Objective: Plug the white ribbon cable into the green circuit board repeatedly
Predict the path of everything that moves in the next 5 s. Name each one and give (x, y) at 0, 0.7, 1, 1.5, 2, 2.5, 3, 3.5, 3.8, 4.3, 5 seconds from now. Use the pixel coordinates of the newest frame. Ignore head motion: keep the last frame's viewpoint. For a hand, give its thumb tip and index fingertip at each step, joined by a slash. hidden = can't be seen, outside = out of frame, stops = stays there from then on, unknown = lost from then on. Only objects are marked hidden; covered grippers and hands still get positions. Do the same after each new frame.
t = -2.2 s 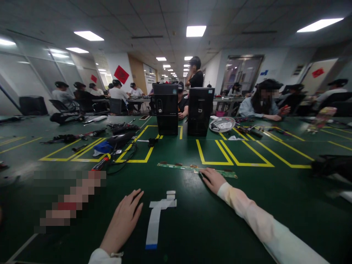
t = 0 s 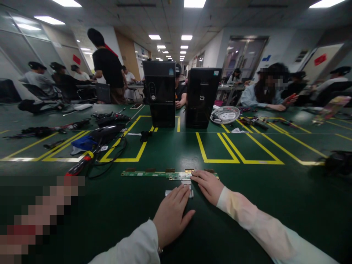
long green circuit board: (171, 175) (169, 175) (170, 176) (169, 176) (170, 177) (170, 176) (168, 179) (195, 174) (229, 169) (256, 165) (308, 171)
white ribbon cable: (173, 202) (173, 202) (173, 202) (173, 202) (174, 202) (174, 207) (174, 205) (194, 198) (222, 182) (245, 170) (287, 167)
left hand: (195, 212)/(192, 191) (196, 210)/(194, 189) (195, 208)/(193, 188) (196, 210)/(193, 187) (194, 209)/(193, 188) (180, 194)/(184, 184) (155, 194)/(161, 190) (154, 193)/(159, 187) stops
right hand: (200, 184)/(190, 178) (199, 183)/(189, 178) (199, 183)/(189, 178) (199, 184)/(189, 178) (199, 184)/(189, 178) (200, 186)/(189, 179) (193, 201)/(183, 188) (214, 202)/(206, 186) (241, 191)/(235, 179) (265, 182)/(258, 175) (300, 178)/(308, 179)

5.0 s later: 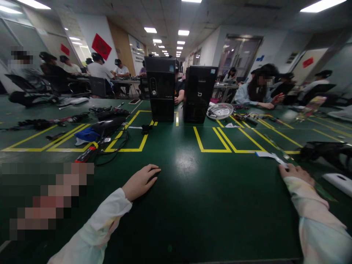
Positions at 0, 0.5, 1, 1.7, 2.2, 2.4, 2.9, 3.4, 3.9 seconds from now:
white ribbon cable: (271, 155) (271, 155) (273, 163) (215, 166) (165, 216) (158, 223) (150, 225) stops
right hand: (280, 164)/(287, 165) (281, 162)/(285, 163) (281, 162)/(288, 165) (224, 165)/(219, 162) (183, 208)/(173, 201) (178, 225)/(167, 210) (204, 169)/(199, 160) (276, 158)/(288, 159) (271, 157)/(281, 159)

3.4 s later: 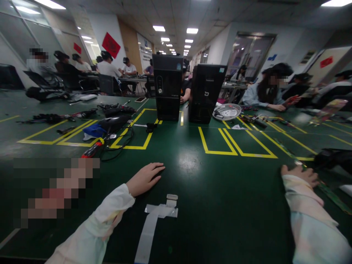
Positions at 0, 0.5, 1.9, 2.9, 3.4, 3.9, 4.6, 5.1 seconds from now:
long green circuit board: (297, 162) (293, 162) (210, 163) (171, 173) (172, 172) (171, 170) stops
white ribbon cable: (151, 224) (151, 224) (151, 224) (151, 224) (157, 219) (172, 205) (173, 202) (173, 202)
left hand: (160, 177)/(166, 168) (160, 177)/(166, 168) (159, 171)/(165, 167) (164, 185)/(171, 183) (172, 225)/(181, 205) (196, 206)/(194, 192) (193, 206)/(192, 189) (192, 203)/(191, 188)
right hand: (286, 164)/(300, 166) (281, 163)/(292, 166) (219, 179)/(212, 168) (191, 189)/(184, 179) (197, 190)/(190, 179) stops

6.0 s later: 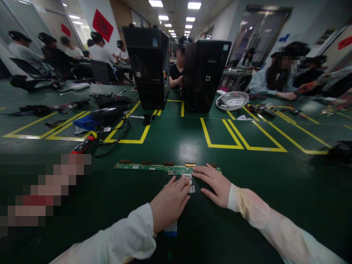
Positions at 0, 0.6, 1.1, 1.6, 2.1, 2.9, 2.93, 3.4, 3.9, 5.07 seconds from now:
long green circuit board: (168, 169) (168, 170) (168, 171) (167, 175) (170, 177) (171, 175) (172, 175) (243, 165) (308, 168) (334, 164)
white ribbon cable: (173, 202) (173, 201) (172, 200) (172, 205) (172, 204) (171, 202) (171, 202) (213, 163) (262, 157) (291, 154)
left hand: (189, 197)/(194, 186) (191, 201)/(194, 186) (195, 209)/(193, 184) (187, 188)/(190, 172) (142, 197)/(146, 180) stops
right hand: (202, 190)/(192, 175) (202, 190)/(192, 175) (202, 192)/(192, 175) (200, 189)/(191, 175) (200, 188)/(191, 176) (195, 201)/(186, 181) (195, 199)/(186, 180) (230, 175)/(227, 162) (279, 172)/(283, 166) (305, 164)/(308, 165)

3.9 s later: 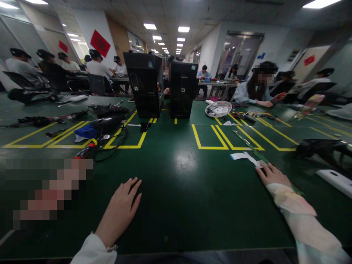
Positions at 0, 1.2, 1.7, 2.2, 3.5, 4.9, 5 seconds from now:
long green circuit board: (258, 153) (281, 152) stops
white ribbon cable: (243, 155) (267, 152) (267, 152) (266, 154) (260, 159) (169, 205) (169, 206)
right hand: (257, 167)/(261, 162) (277, 159)/(281, 160) (277, 159)/(281, 162) (277, 159)/(277, 159) (273, 162)/(270, 161) (188, 202)/(178, 190) (188, 203)/(178, 191)

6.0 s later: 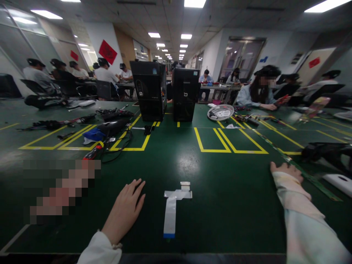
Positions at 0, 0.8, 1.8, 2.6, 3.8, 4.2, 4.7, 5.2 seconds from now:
long green circuit board: (286, 157) (285, 155) (263, 167) (213, 173) (170, 168) (172, 168) (172, 166) (171, 163)
white ribbon cable: (171, 208) (171, 208) (171, 208) (171, 208) (174, 209) (178, 208) (178, 204) (179, 201)
left hand: (144, 195)/(145, 182) (154, 184)/(156, 175) (157, 185)/(160, 177) (154, 200)/(163, 193) (168, 209)/(177, 205) (186, 208)/(192, 197) (192, 214)/(194, 192) (195, 198)/(194, 184)
right hand: (273, 161)/(285, 164) (280, 163)/(292, 168) (290, 187)/(291, 180) (241, 184)/(233, 173) (194, 184)/(191, 171) (195, 180)/(190, 170) stops

